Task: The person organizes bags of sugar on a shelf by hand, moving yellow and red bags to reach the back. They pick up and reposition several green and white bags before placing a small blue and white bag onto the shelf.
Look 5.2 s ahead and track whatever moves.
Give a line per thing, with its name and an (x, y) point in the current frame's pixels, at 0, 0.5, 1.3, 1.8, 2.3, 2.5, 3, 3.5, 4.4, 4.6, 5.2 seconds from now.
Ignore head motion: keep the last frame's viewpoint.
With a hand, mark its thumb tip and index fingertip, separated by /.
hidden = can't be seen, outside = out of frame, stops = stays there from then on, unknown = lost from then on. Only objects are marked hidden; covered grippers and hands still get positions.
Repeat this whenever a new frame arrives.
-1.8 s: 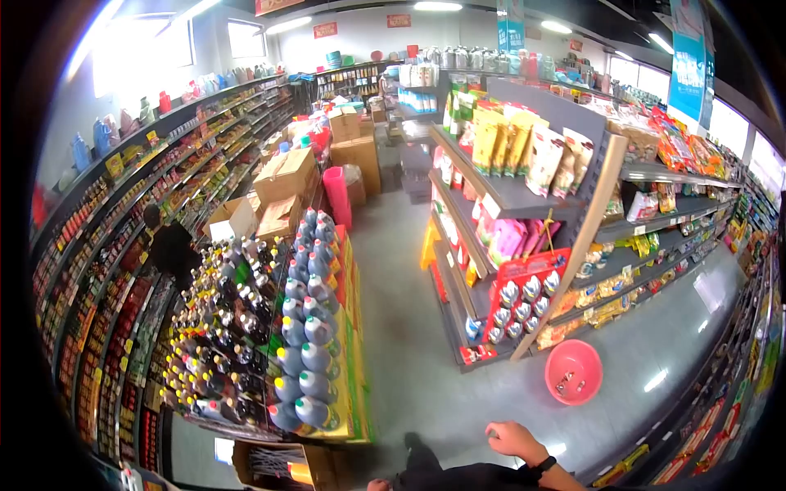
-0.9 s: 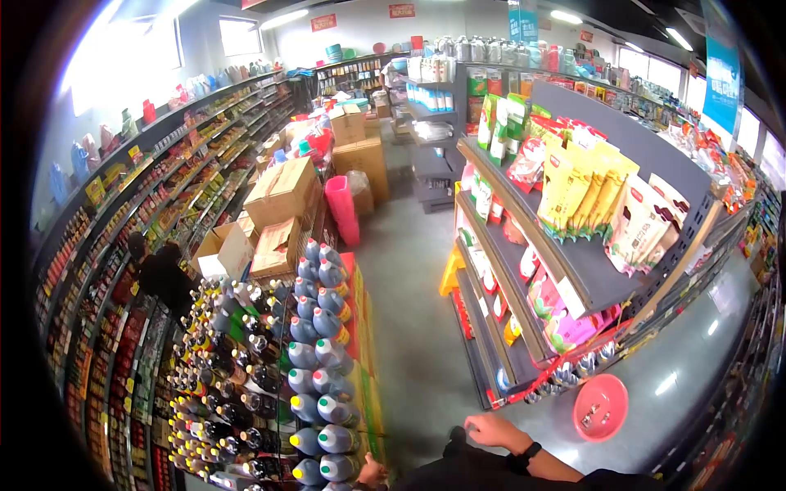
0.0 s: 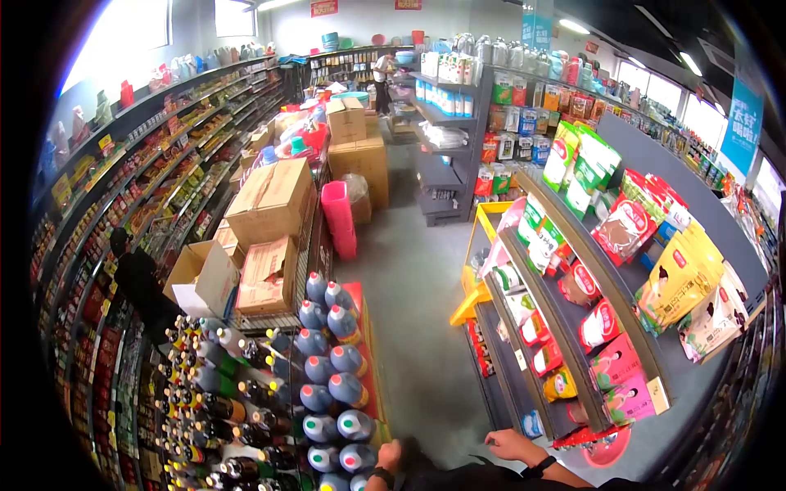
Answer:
left hand: (401, 443)/(397, 449) (396, 433)/(387, 436) (408, 427)/(407, 437) (501, 410)/(493, 416) (644, 373)/(642, 375) (690, 374)/(691, 371) (691, 378)/(708, 352) (690, 371)/(711, 340) (686, 371)/(698, 343) (687, 368)/(697, 340) (659, 312)/(667, 268)
right hand: (491, 447)/(487, 442) (471, 432)/(469, 426) (501, 427)/(498, 423) (577, 439)/(571, 434) (716, 429)/(721, 424) unknown

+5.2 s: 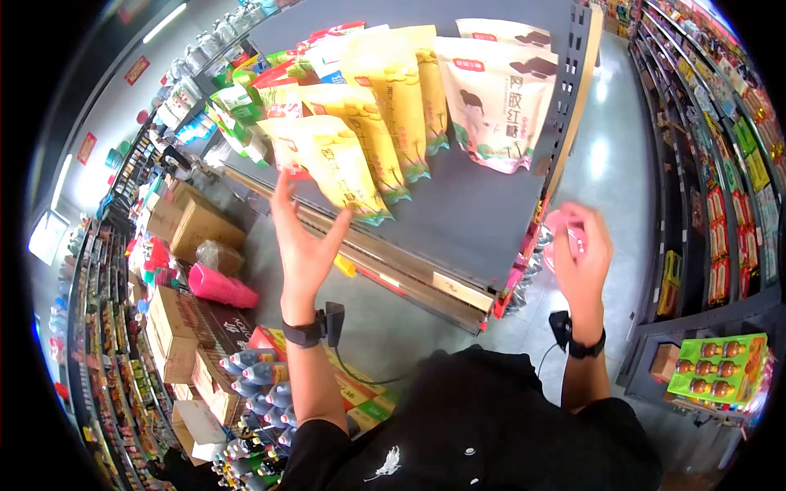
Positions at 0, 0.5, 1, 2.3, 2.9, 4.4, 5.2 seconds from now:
yellow sugar bag: (334, 166) (365, 151) (375, 146) (381, 128) (370, 131) (371, 120) (355, 131)
red brown-sugar bag with bamboo print: (287, 150) (287, 150) (287, 150) (287, 150) (287, 150) (284, 124) (286, 117)
left hand: (342, 213)/(286, 170) (351, 207)/(318, 154) (347, 201)/(334, 172) (348, 56)/(389, 62) (317, 81)/(357, 77) (291, 173)/(265, 130) (293, 160)/(272, 118)
right hand: (563, 226)/(566, 210) (393, 275)/(381, 255) (364, 206)/(371, 200) (364, 196)/(380, 188) (362, 195)/(378, 187) (374, 174)/(388, 162) (288, 181)/(295, 155)

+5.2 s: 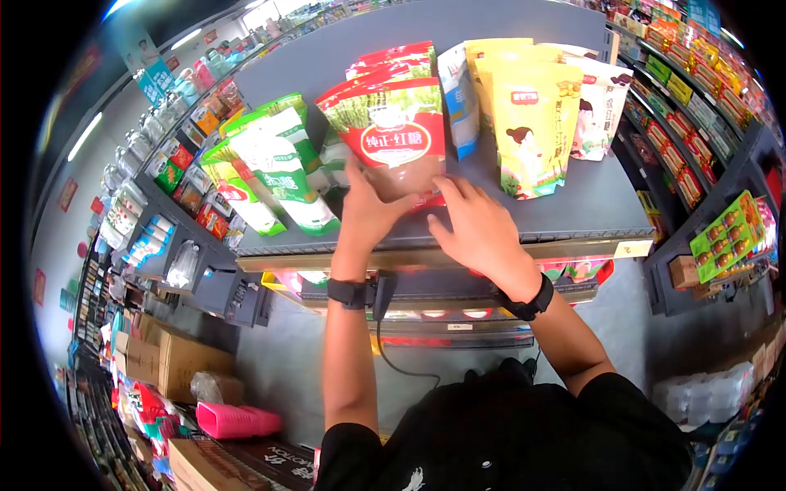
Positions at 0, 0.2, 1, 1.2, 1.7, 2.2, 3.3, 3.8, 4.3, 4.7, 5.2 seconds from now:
red brown-sugar bag with bamboo print: (395, 141) (395, 143) (393, 137) (395, 139) (398, 149) (393, 152) (388, 145) (394, 157) (390, 159) (398, 161) (403, 170)
left hand: (414, 196)/(353, 152) (413, 201)/(362, 160) (411, 187)/(371, 159) (408, 184)/(371, 163) (411, 190)/(365, 166) (403, 179)/(372, 175) (394, 170)/(356, 169) (397, 172)/(366, 171) (388, 172)/(347, 157) (391, 172)/(353, 167) (392, 175)/(369, 191)
right hand: (437, 218)/(443, 181) (437, 218)/(440, 178) (438, 223)/(440, 178) (442, 218)/(446, 179) (490, 324)/(486, 309) (557, 378)/(553, 371) (613, 403)/(610, 403) (506, 325)/(501, 310) (480, 286)/(482, 267) (483, 287)/(485, 267) (476, 283)/(480, 258)

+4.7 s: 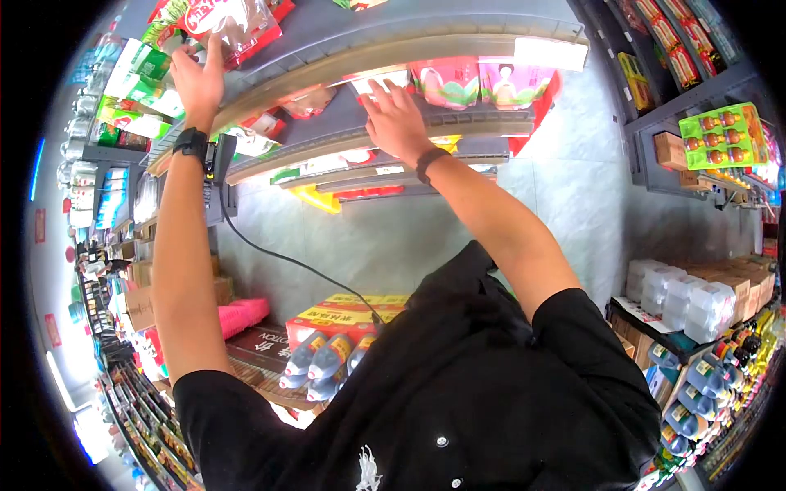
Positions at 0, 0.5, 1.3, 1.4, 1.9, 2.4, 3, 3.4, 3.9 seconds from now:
red brown-sugar bag with bamboo print: (231, 22) (231, 29) (242, 42) stops
red and white sugar bag: (381, 83) (383, 82) (340, 118) (331, 122) (310, 110) hidden hidden hidden hidden
left hand: (220, 36)/(194, 48) (214, 39)/(206, 62) (314, 156)/(291, 139) (333, 156)/(306, 125) (300, 128)/(299, 115) (306, 108)/(301, 102) (320, 109)/(322, 104) (309, 108)/(306, 97) (310, 119)/(283, 103)
right hand: (370, 120)/(368, 97) (366, 117)/(366, 88) (360, 128)/(364, 100) (366, 130)/(367, 100) (351, 121)/(355, 93) (319, 108)/(327, 91) (332, 95)/(338, 87) (324, 103)/(329, 87) (328, 112)/(341, 85)

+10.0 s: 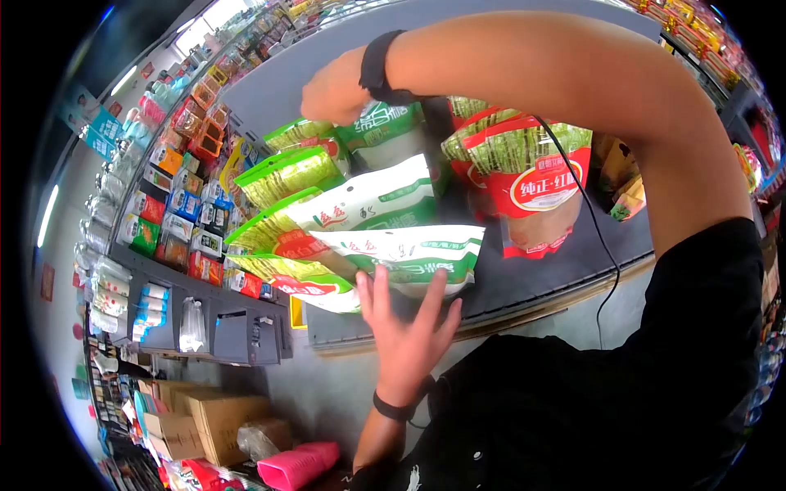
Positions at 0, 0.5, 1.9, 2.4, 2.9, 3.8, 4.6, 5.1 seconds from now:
white sugar bag with green band: (383, 129) (386, 113) (192, 95) (202, 397) (292, 379) (312, 370) (288, 337) (350, 323)
lime green sugar bag with red label: hidden hidden (433, 175) hidden hidden (396, 116) (383, 120) hidden
white sugar bag with green band: (405, 260) (405, 238) (416, 259) (416, 259) (416, 259) (416, 259) (416, 259) hidden
left hand: (451, 306)/(441, 276) (444, 296)/(438, 259) (92, 197)/(58, 177) (158, 407)/(142, 401) (240, 401)/(225, 394) (255, 388)/(250, 390) (232, 378)/(220, 372) (269, 358)/(228, 343)
right hand: (345, 109)/(339, 107) (338, 83)/(329, 80) (303, 116)/(292, 106) (317, 136)/(307, 126) (384, 162)/(393, 156) (383, 86)/(379, 85) (324, 95)/(319, 89) (477, 382)/(394, 306)

